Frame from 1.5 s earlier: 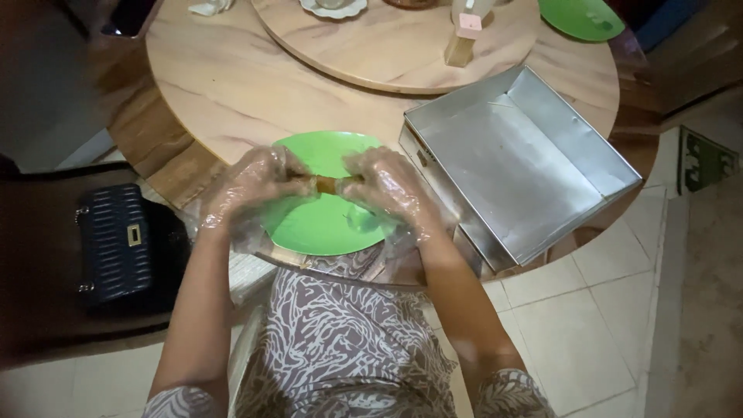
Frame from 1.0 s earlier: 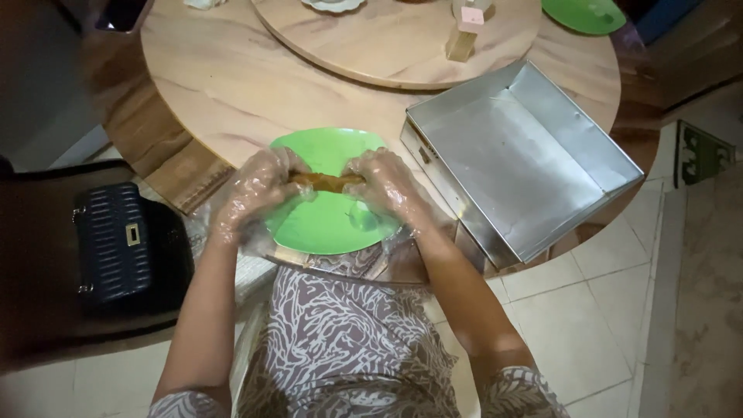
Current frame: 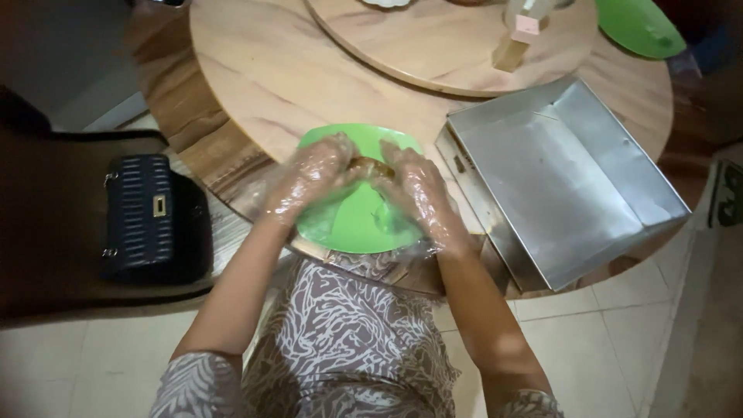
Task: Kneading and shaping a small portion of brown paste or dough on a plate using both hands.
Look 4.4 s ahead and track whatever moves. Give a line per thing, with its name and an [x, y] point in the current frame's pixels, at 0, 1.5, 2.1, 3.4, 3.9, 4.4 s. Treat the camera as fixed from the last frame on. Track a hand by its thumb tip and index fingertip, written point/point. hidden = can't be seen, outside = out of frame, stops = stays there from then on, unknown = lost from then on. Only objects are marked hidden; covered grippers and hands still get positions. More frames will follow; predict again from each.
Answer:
brown dough: [370, 166] [355, 174] [356, 180] [348, 182] [338, 190] [338, 190]
left hand: [363, 178]/[353, 170] [334, 199]/[344, 171] [329, 183]/[323, 175] [357, 182]/[363, 168] [429, 247]/[429, 215] [387, 222]/[396, 214]
right hand: [369, 184]/[377, 162] [372, 191]/[373, 178] [376, 201]/[374, 183] [358, 185]/[360, 166] [462, 127]/[435, 83] [404, 150]/[416, 96]

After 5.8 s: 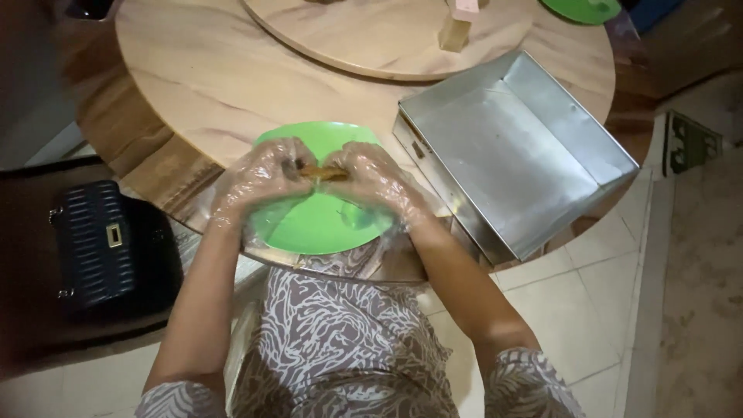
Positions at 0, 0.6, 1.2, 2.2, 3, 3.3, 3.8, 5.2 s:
brown dough: [320, 173] [323, 161] [328, 164] [314, 165] [329, 170] [327, 170] [332, 167] [340, 176]
left hand: [321, 187]/[313, 171] [319, 178]/[320, 159] [326, 178]/[317, 164] [323, 177]/[317, 165] [315, 181]/[317, 167] [303, 178]/[295, 167] [321, 182]/[318, 172] [314, 183]/[320, 167]
right hand: [327, 189]/[325, 178] [320, 175]/[323, 163] [320, 174]/[324, 171] [325, 168]/[336, 168] [348, 187]/[356, 194] [346, 171]/[356, 177] [329, 180]/[340, 180] [498, 50]/[502, 44]

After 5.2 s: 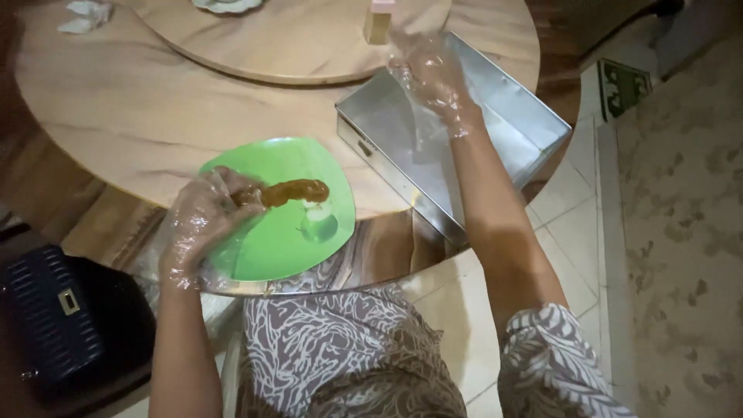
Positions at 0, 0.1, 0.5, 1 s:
brown dough: [282, 193] [281, 186] [276, 192] [260, 189]
right hand: [416, 35]/[417, 28] [390, 48]/[398, 48] [305, 173]/[278, 133] [258, 202]/[254, 196]

